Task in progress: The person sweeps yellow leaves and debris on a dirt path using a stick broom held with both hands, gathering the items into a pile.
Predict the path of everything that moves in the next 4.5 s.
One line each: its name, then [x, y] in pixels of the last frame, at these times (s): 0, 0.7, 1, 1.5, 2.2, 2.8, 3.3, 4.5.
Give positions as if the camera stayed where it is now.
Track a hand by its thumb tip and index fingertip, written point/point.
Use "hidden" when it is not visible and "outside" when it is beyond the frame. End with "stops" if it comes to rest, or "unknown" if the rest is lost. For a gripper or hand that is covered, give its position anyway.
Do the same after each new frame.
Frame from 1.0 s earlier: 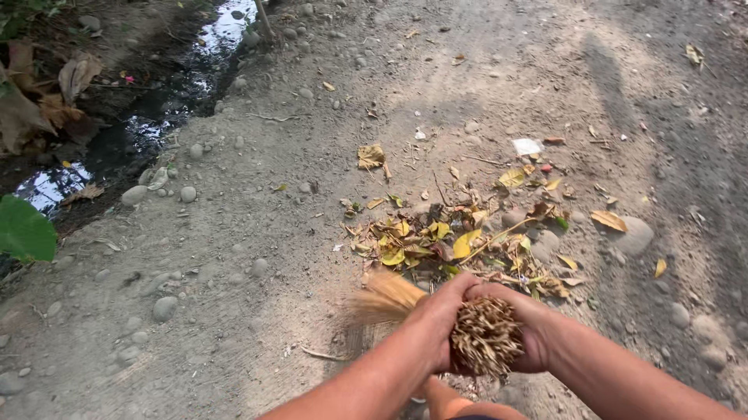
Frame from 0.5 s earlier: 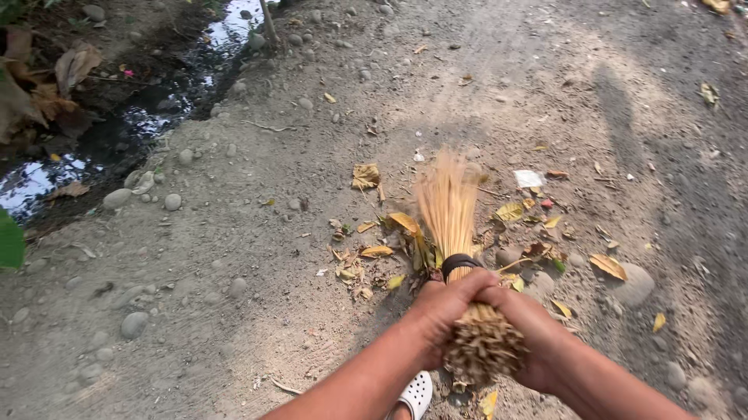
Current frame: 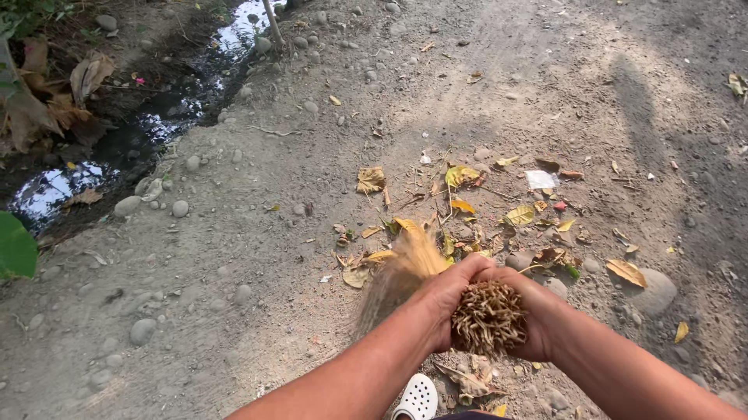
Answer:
stick broom: [456, 292] [429, 262] [392, 228] [355, 206] [303, 177] [296, 143] [276, 114] [289, 50]
pile of yellow leaves and debris: [473, 233] [459, 203] [437, 177] [399, 154] [492, 213] stops
left hand: [491, 261]/[494, 276] [452, 230]/[454, 245] [418, 207]/[418, 224] [369, 180]/[373, 196] [312, 148]/[319, 164] [308, 111]/[312, 122] [289, 85]/[297, 102] [274, 38]/[277, 70]
right hand: [473, 276]/[455, 292] [439, 244]/[422, 261] [413, 228]/[398, 245] [364, 198]/[352, 213] [310, 167]/[297, 178] [307, 128]/[296, 141] [290, 104]/[280, 119] [295, 43]/[289, 52]

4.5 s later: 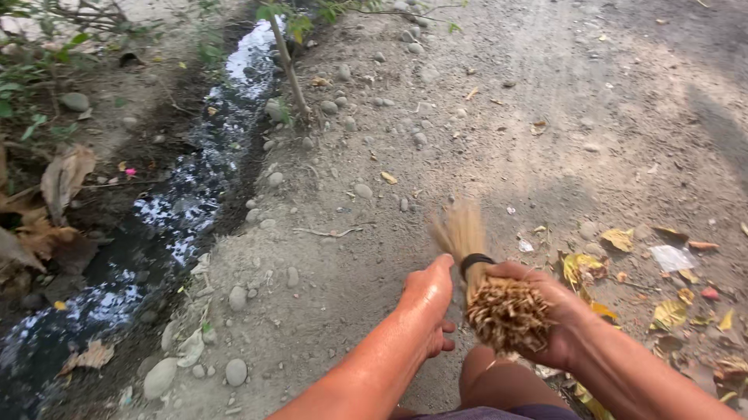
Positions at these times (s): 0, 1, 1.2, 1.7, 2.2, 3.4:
stick broom: [485, 280] [459, 160] [499, 159] [456, 127] [423, 100] [520, 129]
small narrow yellow leaf: [388, 177] [388, 177] [388, 177] [449, 166] [517, 154] hidden
left hand: [448, 259]/[433, 281] [452, 149]/[450, 175] [457, 143]/[447, 168] [447, 127]/[441, 157] [404, 97]/[409, 123] [511, 125]/[485, 170]
right hand: [494, 268]/[482, 282] [476, 143]/[466, 155] [513, 142]/[499, 152] [475, 112]/[465, 119] [442, 85]/[429, 94] [530, 128]/[507, 138]

